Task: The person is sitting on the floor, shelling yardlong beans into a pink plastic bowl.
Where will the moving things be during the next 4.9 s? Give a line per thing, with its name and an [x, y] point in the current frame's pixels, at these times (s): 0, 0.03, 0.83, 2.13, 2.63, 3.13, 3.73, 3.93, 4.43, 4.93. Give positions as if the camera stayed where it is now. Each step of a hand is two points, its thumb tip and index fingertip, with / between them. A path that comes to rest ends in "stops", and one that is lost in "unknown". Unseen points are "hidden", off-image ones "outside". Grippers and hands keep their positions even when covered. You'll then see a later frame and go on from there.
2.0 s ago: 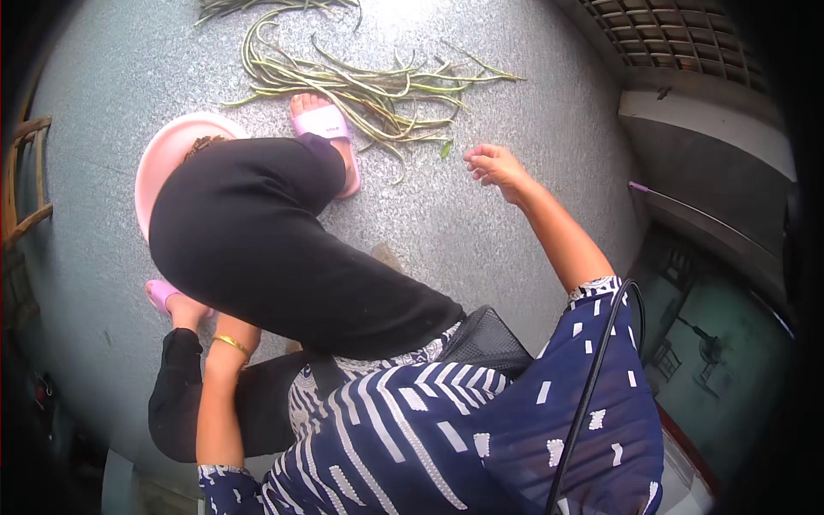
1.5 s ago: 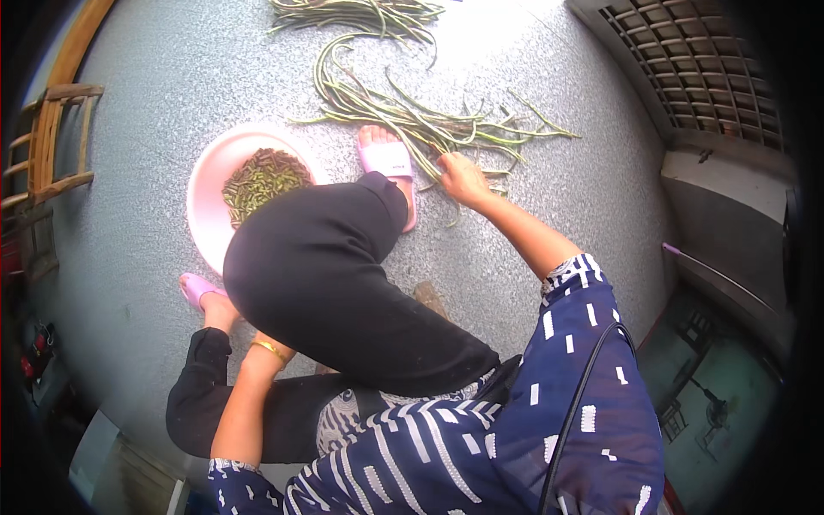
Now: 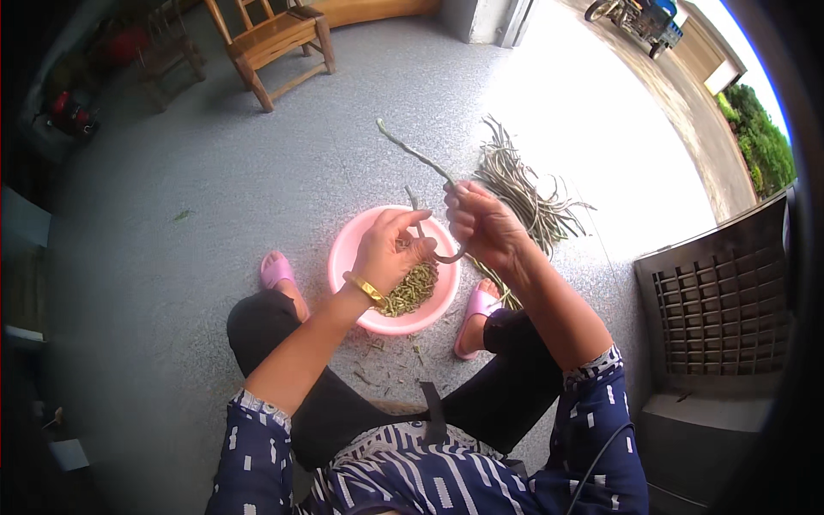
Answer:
green yardlong bean: hidden hidden [504, 285] [345, 216] [353, 202] [346, 204] [338, 211] [349, 211] stops
left hand: [433, 248]/[426, 217] [433, 250]/[424, 215] [403, 289]/[401, 274] [326, 198]/[328, 207] [352, 192]/[354, 190] [348, 194]/[355, 195] [325, 192]/[332, 192] [343, 198]/[349, 199] stops
right hand: [466, 184]/[461, 184] [458, 191]/[453, 190] [506, 283]/[509, 291] [418, 249]/[399, 265] [411, 269]/[398, 283] [386, 289]/[400, 309] [405, 278]/[395, 288] [396, 271]/[390, 295] [385, 282]/[401, 302] [405, 279]/[407, 299]

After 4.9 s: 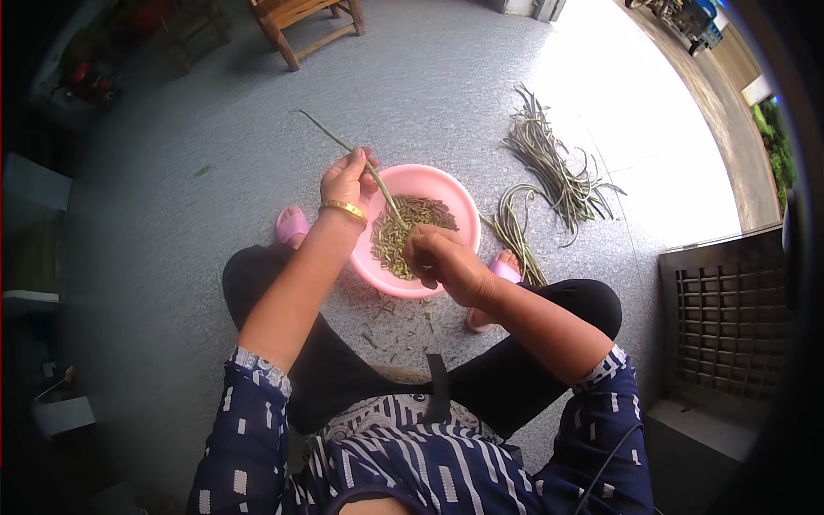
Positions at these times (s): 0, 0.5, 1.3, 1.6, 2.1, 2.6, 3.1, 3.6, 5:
green yardlong bean: [362, 160] [368, 161] [362, 167] [367, 163] [386, 175] [372, 166] [388, 178] [377, 170] [393, 173]
left hand: [360, 149]/[367, 151] [369, 152]/[377, 155] [361, 157]/[369, 159] [370, 157]/[378, 159] [395, 172]/[405, 174] [376, 160]/[384, 162] [391, 170]/[399, 173] [379, 163]/[388, 166] [394, 168]/[402, 174]
right hand: [418, 233]/[418, 255] [402, 230]/[403, 251] [433, 211]/[432, 227] [411, 214]/[411, 244] [409, 250]/[416, 247] [420, 220]/[415, 247] [400, 252]/[409, 249] [419, 219]/[414, 246] [393, 267]/[405, 265]

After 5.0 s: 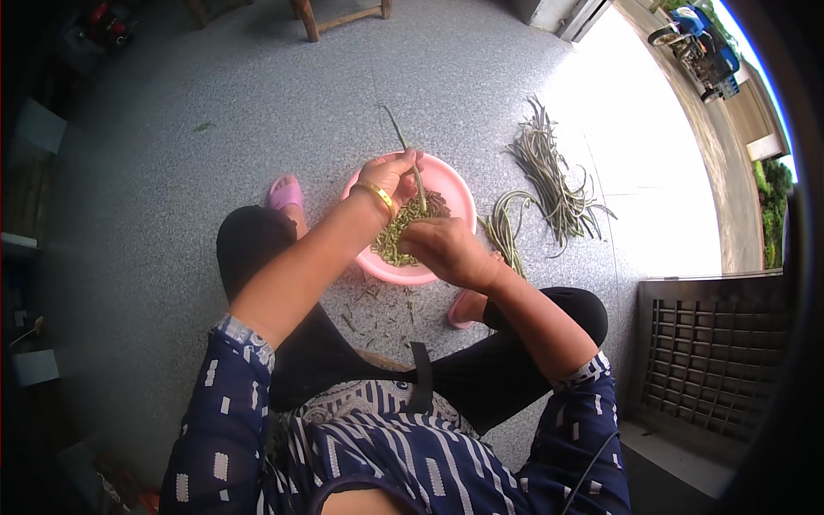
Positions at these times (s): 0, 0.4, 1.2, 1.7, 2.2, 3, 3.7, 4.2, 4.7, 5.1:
green yardlong bean: [409, 154] [408, 153] [391, 155] [411, 149] [417, 143] [413, 150] [425, 160] [412, 147] [415, 149] [422, 164]
left hand: [411, 149]/[417, 157] [410, 142]/[415, 150] [395, 148]/[398, 153] [409, 147]/[414, 153] [415, 140]/[423, 144] [410, 139]/[417, 145] [422, 152]/[429, 162] [410, 140]/[418, 146] [409, 132]/[417, 135] [419, 148]/[425, 153]
right hand: [401, 246]/[412, 245] [429, 217]/[423, 234] [400, 250]/[408, 247] [432, 194]/[426, 214] [448, 187]/[430, 209] [444, 208]/[436, 221] [423, 217]/[430, 217] [445, 200]/[433, 222] [438, 198]/[428, 219] [422, 214]/[427, 224]

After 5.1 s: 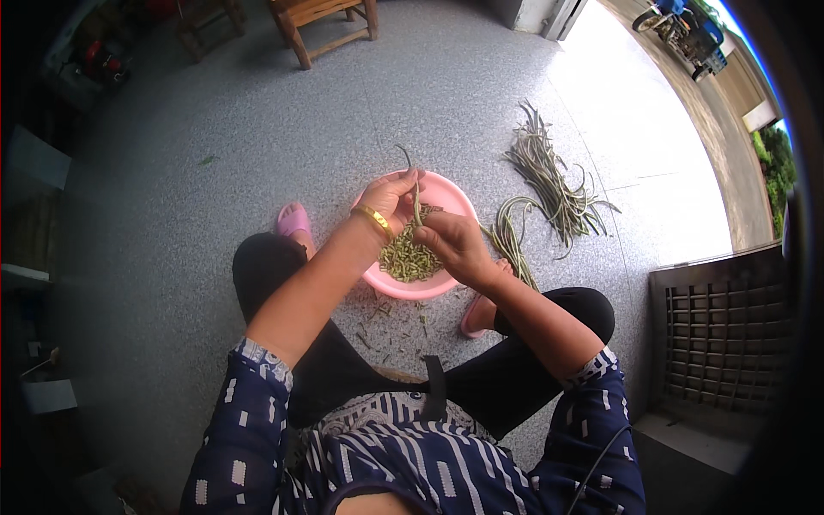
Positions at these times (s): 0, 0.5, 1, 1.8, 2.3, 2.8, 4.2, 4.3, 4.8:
green yardlong bean: [416, 184] [405, 177] [418, 188] [420, 183] [396, 165] [418, 172] [419, 195] stops
left hand: [412, 168]/[419, 173] [398, 162]/[404, 165] [414, 172]/[421, 175] [416, 171]/[423, 175] [391, 157]/[399, 160] [416, 166]/[423, 168] stops
right hand: [418, 231]/[424, 240] [432, 226]/[430, 240] [424, 225]/[426, 234] [433, 212]/[427, 233] [440, 208]/[428, 213] [434, 201]/[426, 217] [419, 222]/[428, 228] [420, 228]/[428, 226] [441, 212]/[434, 227]

